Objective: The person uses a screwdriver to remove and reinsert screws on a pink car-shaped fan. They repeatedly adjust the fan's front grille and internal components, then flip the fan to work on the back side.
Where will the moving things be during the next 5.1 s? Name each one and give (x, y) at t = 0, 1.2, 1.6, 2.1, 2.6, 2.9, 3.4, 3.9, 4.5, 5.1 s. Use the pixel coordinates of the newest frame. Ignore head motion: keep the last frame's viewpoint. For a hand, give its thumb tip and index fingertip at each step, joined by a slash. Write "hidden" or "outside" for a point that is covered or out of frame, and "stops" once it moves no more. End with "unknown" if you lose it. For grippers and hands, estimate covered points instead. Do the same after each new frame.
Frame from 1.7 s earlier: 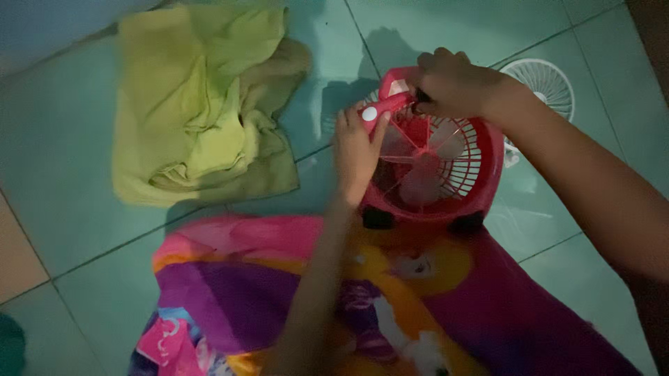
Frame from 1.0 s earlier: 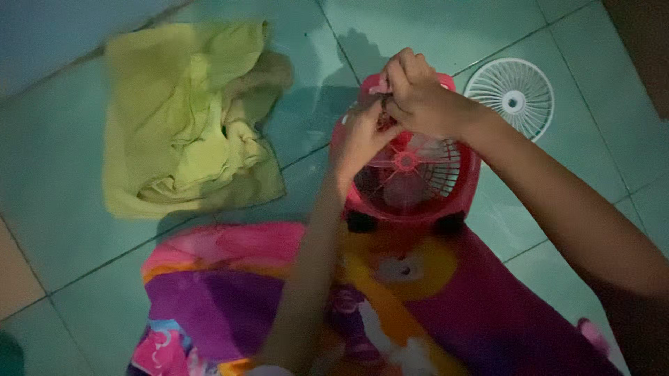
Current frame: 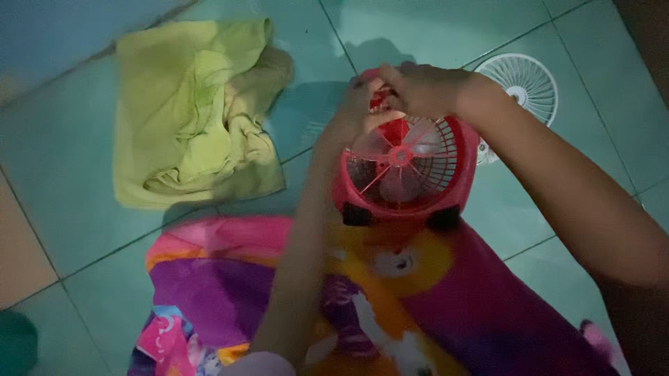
black and yellow screwdriver: (386, 97) (383, 98) (394, 101) (390, 102) (391, 98) (394, 105) (402, 94) (391, 96) (398, 104) (382, 101)
left hand: (406, 117)/(396, 89) (402, 112)/(386, 95) (399, 122)/(391, 95) (402, 111)/(383, 93) (404, 115)/(389, 91) (402, 120)/(393, 95) (402, 115)/(384, 93) (406, 112)/(389, 91) (404, 116)/(396, 95) (400, 106)/(387, 96)
right hand: (386, 103)/(388, 85) (380, 106)/(389, 104) (404, 144)/(383, 94) (398, 98)/(385, 80) (394, 112)/(397, 96) (402, 113)/(377, 94) (383, 103)/(411, 98) (389, 104)/(400, 88) (414, 118)/(373, 89) (391, 112)/(375, 99)

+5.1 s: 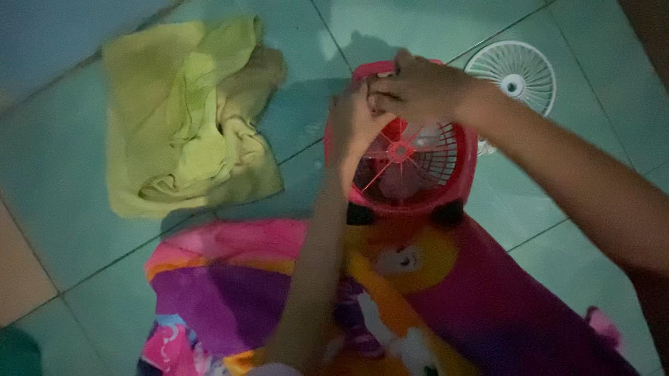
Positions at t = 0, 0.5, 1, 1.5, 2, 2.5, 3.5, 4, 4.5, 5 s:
black and yellow screwdriver: (376, 101) (387, 97) (393, 104) (383, 100) (381, 100) (381, 101) (388, 108) (392, 114) (386, 96) (390, 101)
left hand: (395, 106)/(381, 97) (404, 104)/(385, 95) (396, 119)/(389, 105) (396, 113)/(382, 103) (403, 108)/(379, 92) (388, 115)/(381, 89) (398, 131)/(399, 90) (397, 127)/(380, 105) (410, 114)/(384, 94) (399, 123)/(380, 95)
right hand: (385, 112)/(369, 101) (379, 85)/(401, 63) (403, 116)/(370, 91) (370, 108)/(368, 89) (386, 101)/(393, 98) (389, 118)/(364, 92) (401, 118)/(379, 95) (388, 138)/(359, 101) (411, 113)/(415, 105) (401, 106)/(392, 101)

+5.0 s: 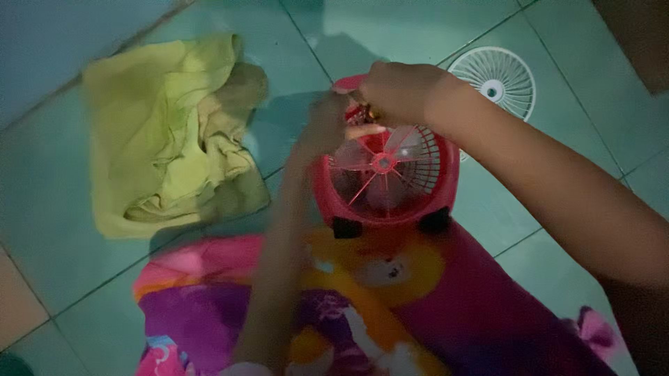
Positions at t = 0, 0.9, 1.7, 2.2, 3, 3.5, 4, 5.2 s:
left hand: (381, 133)/(362, 106) (365, 118)/(356, 116) (378, 133)/(361, 114) (383, 118)/(365, 110) (378, 131)/(360, 119) (385, 111)/(365, 92) (370, 126)/(356, 117) (377, 137)/(367, 117)
right hand: (381, 117)/(372, 112) (350, 127)/(375, 109) (385, 156)/(374, 121) (375, 109)/(382, 105) (364, 135)/(360, 121) (361, 112)/(367, 95) (366, 135)/(356, 115) (372, 137)/(369, 106)

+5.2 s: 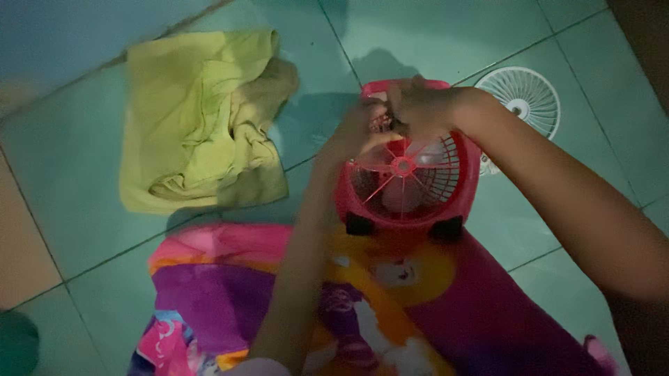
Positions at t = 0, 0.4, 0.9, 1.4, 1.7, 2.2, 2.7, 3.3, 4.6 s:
black and yellow screwdriver: (394, 122) (392, 116) (397, 118) (404, 120) (405, 120) (400, 121) (401, 115) (415, 115) (407, 118)
left hand: (403, 137)/(394, 117) (409, 124)/(387, 111) (415, 129)/(394, 108) (409, 135)/(397, 119) (411, 133)/(399, 109) (411, 131)/(392, 108) (415, 140)/(404, 118) (413, 133)/(403, 111) (418, 130)/(401, 119)
right hand: (397, 137)/(397, 106) (418, 124)/(385, 95) (414, 125)/(402, 122) (418, 145)/(392, 103) (427, 152)/(400, 114) (402, 115)/(435, 104) (413, 127)/(410, 112) (418, 141)/(403, 90) (415, 117)/(438, 119)

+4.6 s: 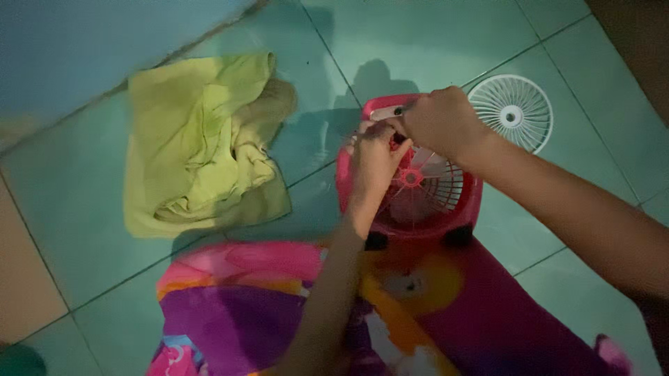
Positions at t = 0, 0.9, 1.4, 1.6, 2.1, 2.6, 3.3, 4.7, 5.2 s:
black and yellow screwdriver: (400, 131) (398, 129) (400, 124) (396, 121) (395, 128) (392, 119) (392, 119) (393, 130) (400, 129)
left hand: (412, 141)/(395, 131) (414, 142)/(394, 123) (411, 131)/(391, 111) (416, 132)/(396, 111) (404, 140)/(389, 125) (411, 137)/(392, 116) (400, 141)/(393, 117) (409, 135)/(392, 120) (405, 145)/(393, 128)
right hand: (408, 129)/(430, 130) (425, 127)/(394, 117) (393, 120)/(418, 108) (403, 128)/(423, 126) (415, 132)/(391, 116) (398, 128)/(402, 114) (385, 130)/(400, 102) (385, 128)/(419, 113) (404, 143)/(391, 125)

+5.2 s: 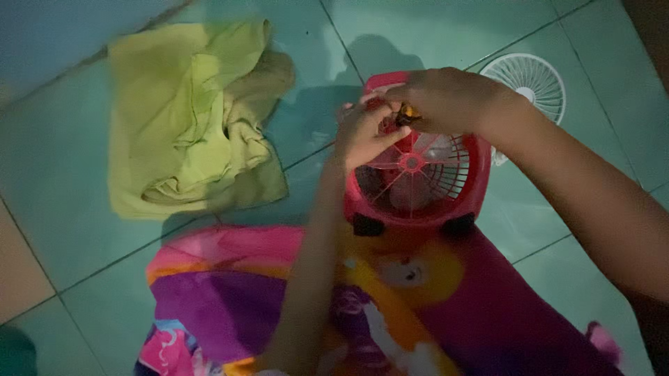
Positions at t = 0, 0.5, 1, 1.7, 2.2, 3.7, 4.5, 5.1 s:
black and yellow screwdriver: (407, 114) (406, 119) (403, 110) (403, 110) (408, 116) (403, 111) (416, 104) (409, 116)
left hand: (409, 131)/(397, 112) (406, 131)/(396, 120) (411, 134)/(393, 104) (416, 127)/(396, 109) (401, 135)/(398, 109) (404, 131)/(387, 100) (395, 137)/(388, 98) (372, 112)/(375, 99)
right hand: (410, 128)/(396, 109) (411, 141)/(386, 110) (398, 117)/(409, 95) (393, 122)/(423, 107) (398, 136)/(407, 93) (395, 129)/(405, 89) (406, 122)/(421, 84) (398, 128)/(412, 96)

